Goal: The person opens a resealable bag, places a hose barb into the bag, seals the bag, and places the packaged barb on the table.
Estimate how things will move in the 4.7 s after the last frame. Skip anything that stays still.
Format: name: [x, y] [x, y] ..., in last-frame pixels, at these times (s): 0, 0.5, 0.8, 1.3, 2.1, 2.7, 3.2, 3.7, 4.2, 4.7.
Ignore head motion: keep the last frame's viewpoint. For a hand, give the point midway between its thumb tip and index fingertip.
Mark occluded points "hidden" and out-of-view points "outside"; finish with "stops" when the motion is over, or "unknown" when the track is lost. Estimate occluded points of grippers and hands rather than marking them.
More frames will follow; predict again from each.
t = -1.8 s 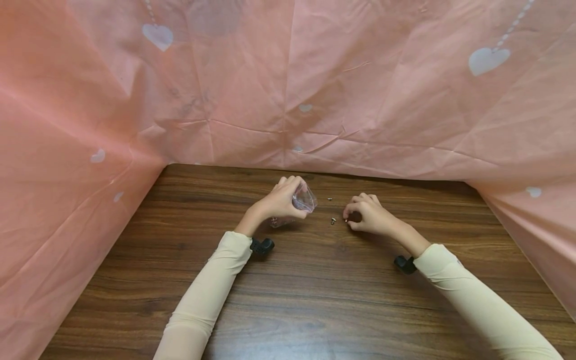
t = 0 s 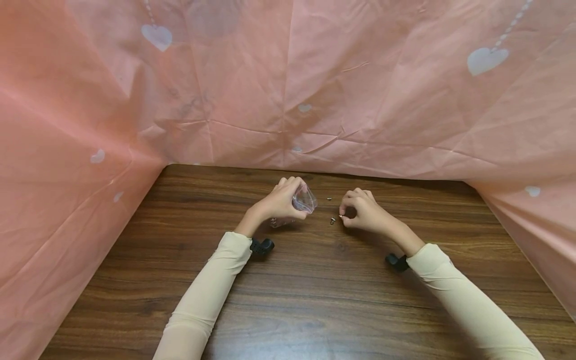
small metal hose barb: [341, 216] [329, 204] [321, 199] [311, 196] hidden hidden hidden hidden hidden hidden
right hand: [348, 218] [337, 206] [329, 202] [318, 199] [315, 199] [323, 201] [335, 211] [340, 220] [339, 223] [339, 226]

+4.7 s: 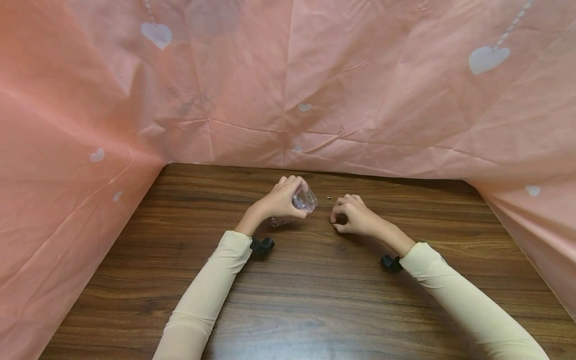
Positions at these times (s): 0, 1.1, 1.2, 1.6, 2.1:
small metal hose barb: [333, 224] [332, 215] [330, 213] [325, 202] [313, 197]
right hand: [340, 225] [339, 217] [338, 215] [331, 204] [320, 200]

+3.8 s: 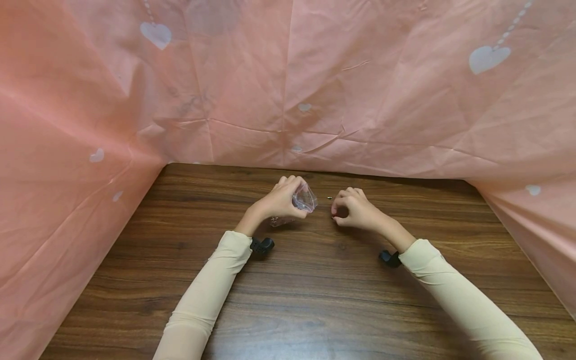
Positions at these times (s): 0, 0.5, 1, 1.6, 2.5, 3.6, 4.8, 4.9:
small metal hose barb: [334, 218] [334, 218] [332, 217] [334, 220] [323, 200] hidden hidden hidden
right hand: [340, 218] [340, 222] [339, 219] [341, 222] [330, 202] [332, 197] [336, 201] [336, 202]

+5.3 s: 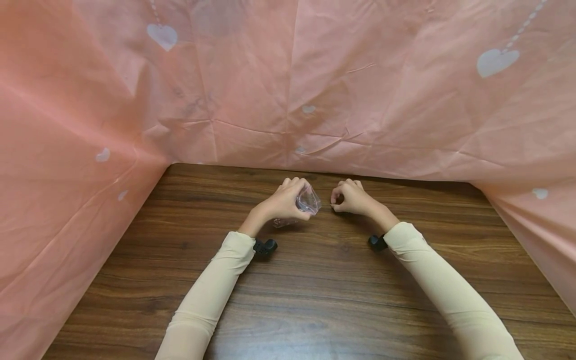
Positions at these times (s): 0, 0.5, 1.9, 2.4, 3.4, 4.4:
left hand: [315, 206] [315, 206] [316, 205] [314, 201] [313, 191] [315, 190]
right hand: [339, 207] [340, 209] [318, 202] [322, 203] [328, 194] [320, 190]

